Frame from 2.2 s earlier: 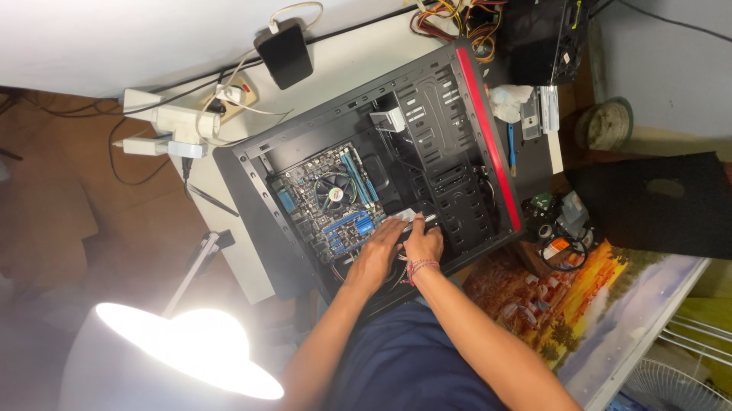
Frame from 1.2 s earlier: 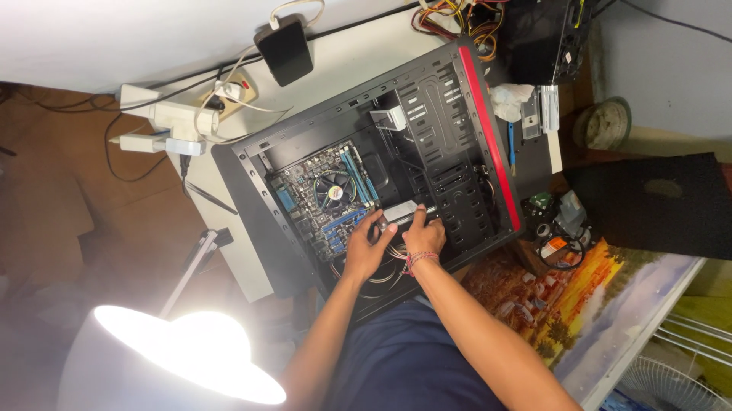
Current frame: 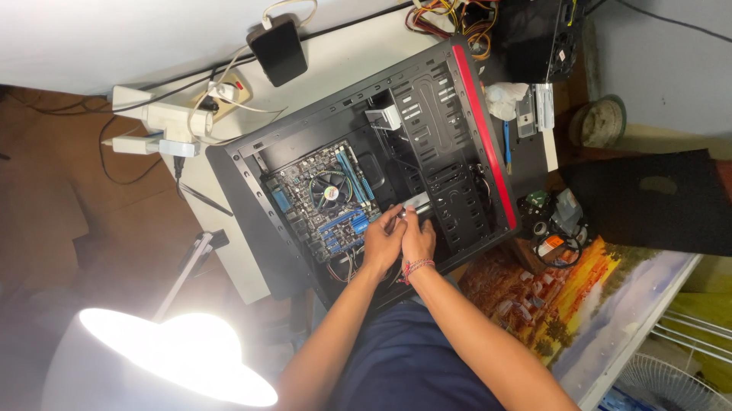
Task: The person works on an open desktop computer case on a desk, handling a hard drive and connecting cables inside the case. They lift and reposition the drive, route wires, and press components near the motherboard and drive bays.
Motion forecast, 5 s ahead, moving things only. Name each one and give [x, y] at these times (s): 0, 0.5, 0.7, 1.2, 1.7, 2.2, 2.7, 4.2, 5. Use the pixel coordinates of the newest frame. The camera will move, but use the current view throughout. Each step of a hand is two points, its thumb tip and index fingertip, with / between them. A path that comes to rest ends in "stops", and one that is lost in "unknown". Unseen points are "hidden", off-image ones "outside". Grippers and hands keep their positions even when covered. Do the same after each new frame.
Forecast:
bundle of thin red and white case wires: [347, 269] [347, 269] [347, 269] [409, 244] [334, 243] stops
left hand: [405, 221]/[400, 205] [412, 214]/[409, 199] [420, 211]/[414, 199] [420, 208]/[408, 196] [414, 209]/[406, 198] [407, 207]/[407, 202] [414, 205]/[411, 197] [425, 201]/[410, 194] [426, 207]/[410, 198]
right hand: [413, 207]/[423, 219] [418, 209]/[409, 211] [407, 216]/[405, 209] [444, 227]/[445, 223] [461, 212]/[486, 184] [458, 217]/[490, 179] [496, 214]/[508, 192] [502, 194]/[502, 192] [504, 178]/[501, 176]

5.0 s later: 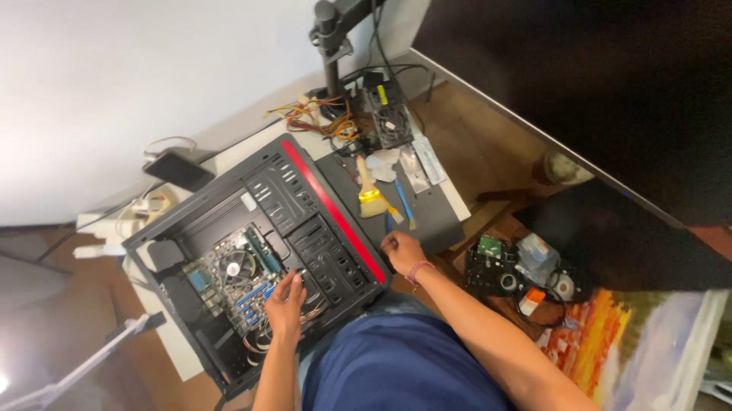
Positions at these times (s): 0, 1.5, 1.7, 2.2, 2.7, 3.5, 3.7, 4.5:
black and silver hard drive: hidden [304, 272] [307, 270] [312, 268] [292, 279] [280, 283] [274, 287] [239, 281]
left hand: [297, 278]/[295, 273] [290, 271]/[297, 268] [296, 268]/[302, 268] [296, 267]/[298, 267] [289, 268]/[294, 267] [277, 279]/[284, 275] [270, 283]/[278, 277] [207, 308]/[219, 287]
right hand: [384, 244]/[385, 244] [300, 304]/[289, 266] [299, 303]/[289, 266] [299, 302]/[291, 265] [281, 284]/[274, 273] [272, 294]/[270, 289] [266, 298]/[264, 292] [239, 293]/[237, 279]

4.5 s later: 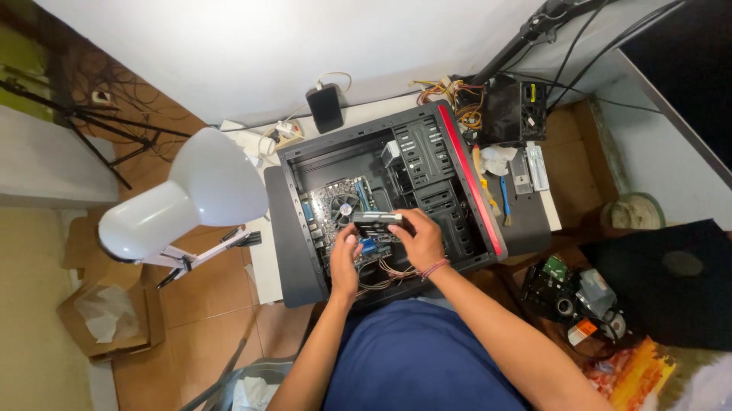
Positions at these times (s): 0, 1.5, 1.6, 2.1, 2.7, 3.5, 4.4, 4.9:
black and silver hard drive: [377, 223] [424, 212] [423, 211] [420, 210] [420, 209] [439, 206] [455, 208] [434, 206]
left hand: [349, 238]/[354, 224] [422, 252]/[410, 216] [423, 252]/[409, 214] [427, 254]/[409, 212] [423, 251]/[405, 212] [420, 249]/[406, 214] [430, 257]/[412, 220] [420, 236]/[382, 201]
right hand: [392, 229]/[394, 215] [434, 216]/[418, 214] [434, 215]/[418, 213] [435, 213]/[420, 210] [435, 213]/[419, 211] [456, 209]/[453, 204] [468, 208]/[464, 201] [453, 218]/[455, 199]

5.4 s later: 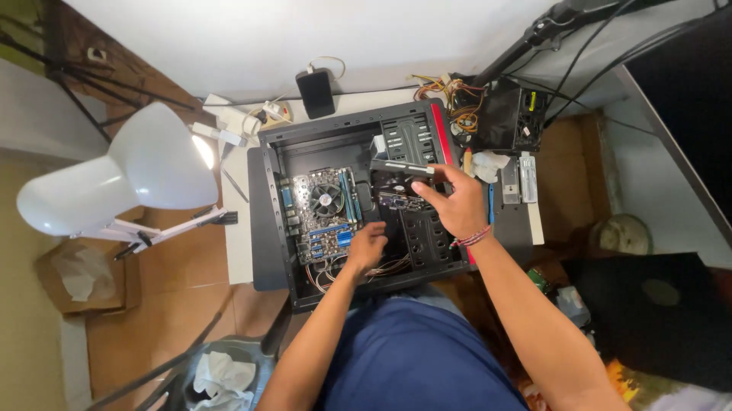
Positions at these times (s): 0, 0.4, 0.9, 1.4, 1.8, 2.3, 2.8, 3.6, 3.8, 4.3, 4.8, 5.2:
black and silver hard drive: [403, 183] [430, 194] [441, 183] [420, 191] [359, 216] [364, 225] [369, 229] [364, 222] [361, 221] [373, 219] stops
bundle of thin red and white case wires: [387, 267] [361, 269] [354, 270] [352, 274] [355, 272] [356, 276] [352, 276] [352, 245] stops
left hand: [384, 239]/[383, 224] [410, 254]/[407, 247] [407, 252]/[405, 237] [415, 261]/[421, 252] [414, 260]/[418, 253] [423, 268]/[428, 262] [426, 271]/[431, 267] [362, 224]/[360, 230] [363, 222]/[363, 227] stops
right hand: [416, 188]/[422, 172] [446, 195]/[450, 180] [460, 186]/[464, 172] [435, 193]/[439, 179] [367, 216]/[366, 200] [377, 226]/[370, 214] [378, 224]/[378, 224] [372, 230]/[371, 223] [370, 224]/[368, 216] [373, 213]/[385, 224] [374, 208]/[374, 226] [372, 205]/[375, 223]

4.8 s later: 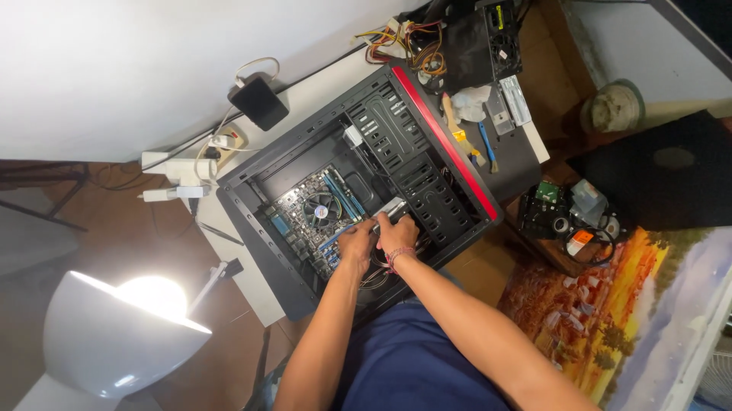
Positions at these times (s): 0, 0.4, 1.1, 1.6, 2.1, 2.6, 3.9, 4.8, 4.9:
black and silver hard drive: [383, 216] [385, 216] [387, 214] [390, 212] [397, 211] stops
bundle of thin red and white case wires: [379, 269] [379, 269] [379, 269] [379, 269] [384, 271] [387, 268] [397, 258] stops
left hand: [373, 219]/[373, 223] [371, 218]/[371, 223] [375, 215]/[372, 219] [383, 211]/[380, 216] [390, 209]/[389, 211] [392, 204]/[392, 208] stops
right hand: [380, 211]/[386, 227] [377, 211]/[386, 225] [380, 208]/[389, 223] [382, 230]/[395, 224] [403, 247]/[404, 237] [402, 249]/[401, 237] [418, 236]/[420, 226] [424, 230]/[441, 193] [424, 229]/[441, 193]

